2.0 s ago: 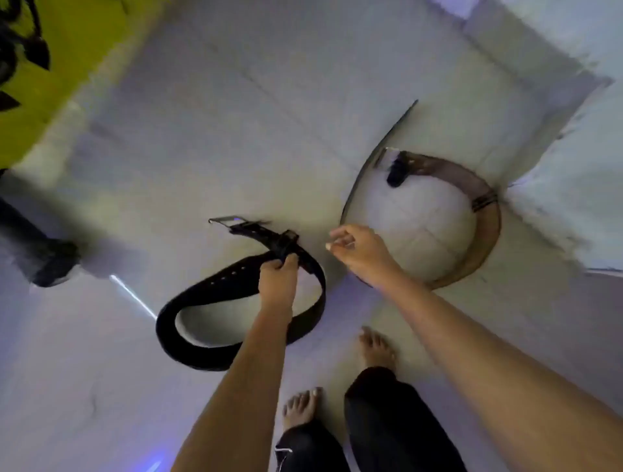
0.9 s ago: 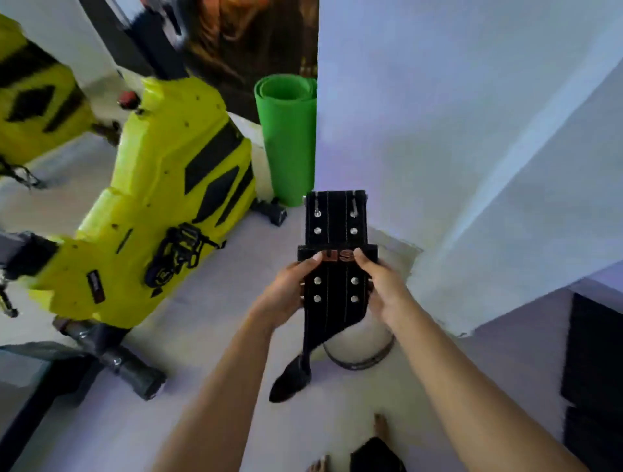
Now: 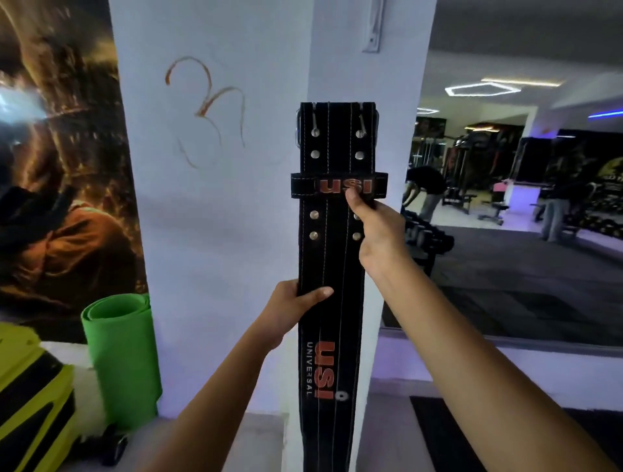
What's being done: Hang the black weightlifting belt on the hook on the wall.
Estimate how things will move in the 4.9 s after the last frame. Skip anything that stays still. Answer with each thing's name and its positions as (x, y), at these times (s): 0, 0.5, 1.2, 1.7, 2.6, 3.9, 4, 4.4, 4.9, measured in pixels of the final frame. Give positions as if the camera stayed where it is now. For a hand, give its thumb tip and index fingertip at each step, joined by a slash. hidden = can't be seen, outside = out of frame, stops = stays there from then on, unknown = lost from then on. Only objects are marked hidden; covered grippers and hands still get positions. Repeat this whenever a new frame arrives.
black USI weightlifting belt: (329, 375) (352, 360) (347, 356) (357, 375) (357, 364) (346, 377) (347, 376) (349, 355) (344, 279)
left hand: (332, 289)/(333, 289) (356, 352)/(361, 339) (360, 240)/(367, 244) (378, 175)/(379, 168) (369, 155)/(372, 150) (335, 116)/(342, 145) (337, 126)/(349, 142) (328, 130)/(343, 140) (324, 70)/(339, 88)
right hand: (343, 190)/(348, 197) (383, 170)/(392, 176) (401, 166)/(410, 170) (395, 230)/(400, 220) (389, 283)/(387, 270) (372, 177)/(378, 170) (378, 177)/(377, 169) (418, 107)/(385, 139) (407, 71)/(384, 104)

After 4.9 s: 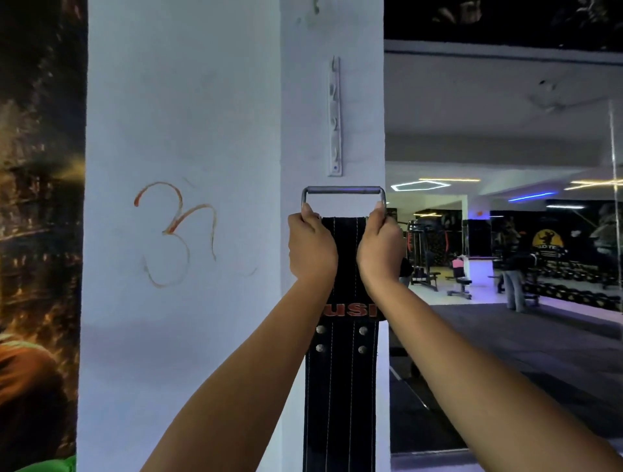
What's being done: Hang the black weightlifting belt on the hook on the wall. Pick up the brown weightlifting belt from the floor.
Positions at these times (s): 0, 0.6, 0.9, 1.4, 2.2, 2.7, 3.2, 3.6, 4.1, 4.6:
black USI weightlifting belt: (341, 418) (343, 308) (340, 294) (337, 299) (339, 354) stops
left hand: (301, 205)/(316, 217) (315, 158)/(319, 167) (316, 160)/(316, 167) (319, 165)/(316, 176) (301, 329)/(278, 325) outside outside outside outside outside
right hand: (382, 203)/(364, 231) (368, 153)/(357, 168) (364, 156)/(354, 170) (355, 163)/(352, 179) (327, 327)/(339, 313) outside outside outside outside outside

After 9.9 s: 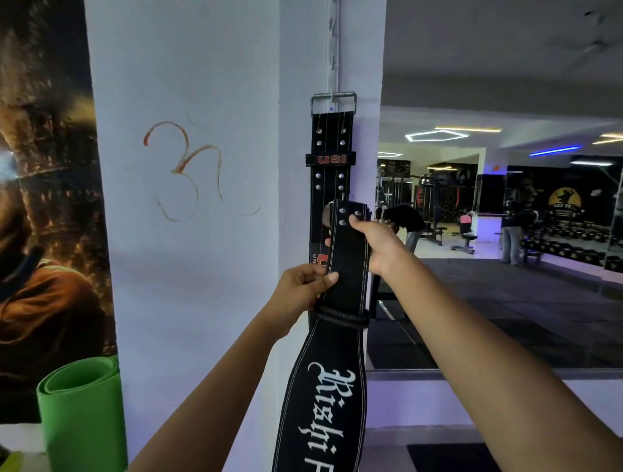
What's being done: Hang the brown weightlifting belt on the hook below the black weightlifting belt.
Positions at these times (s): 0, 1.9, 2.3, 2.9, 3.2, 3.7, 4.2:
brown and black Rishi Fitness weightlifting belt: (326, 418) (334, 207) (331, 198) (333, 202) (333, 204) (334, 206) (326, 211)
left hand: (337, 273)/(335, 277) (319, 57)/(325, 66) (319, 56)/(324, 64) (313, 63)/(318, 72) (322, 59)/(321, 78) (328, 64)/(318, 83) (330, 86)/(321, 87)
right hand: (345, 219)/(336, 227) (351, 59)/(345, 74) (351, 61)/(344, 69) (348, 62)/(346, 79) (341, 64)/(344, 84) (340, 70)/(339, 80) (338, 90)/(345, 79)

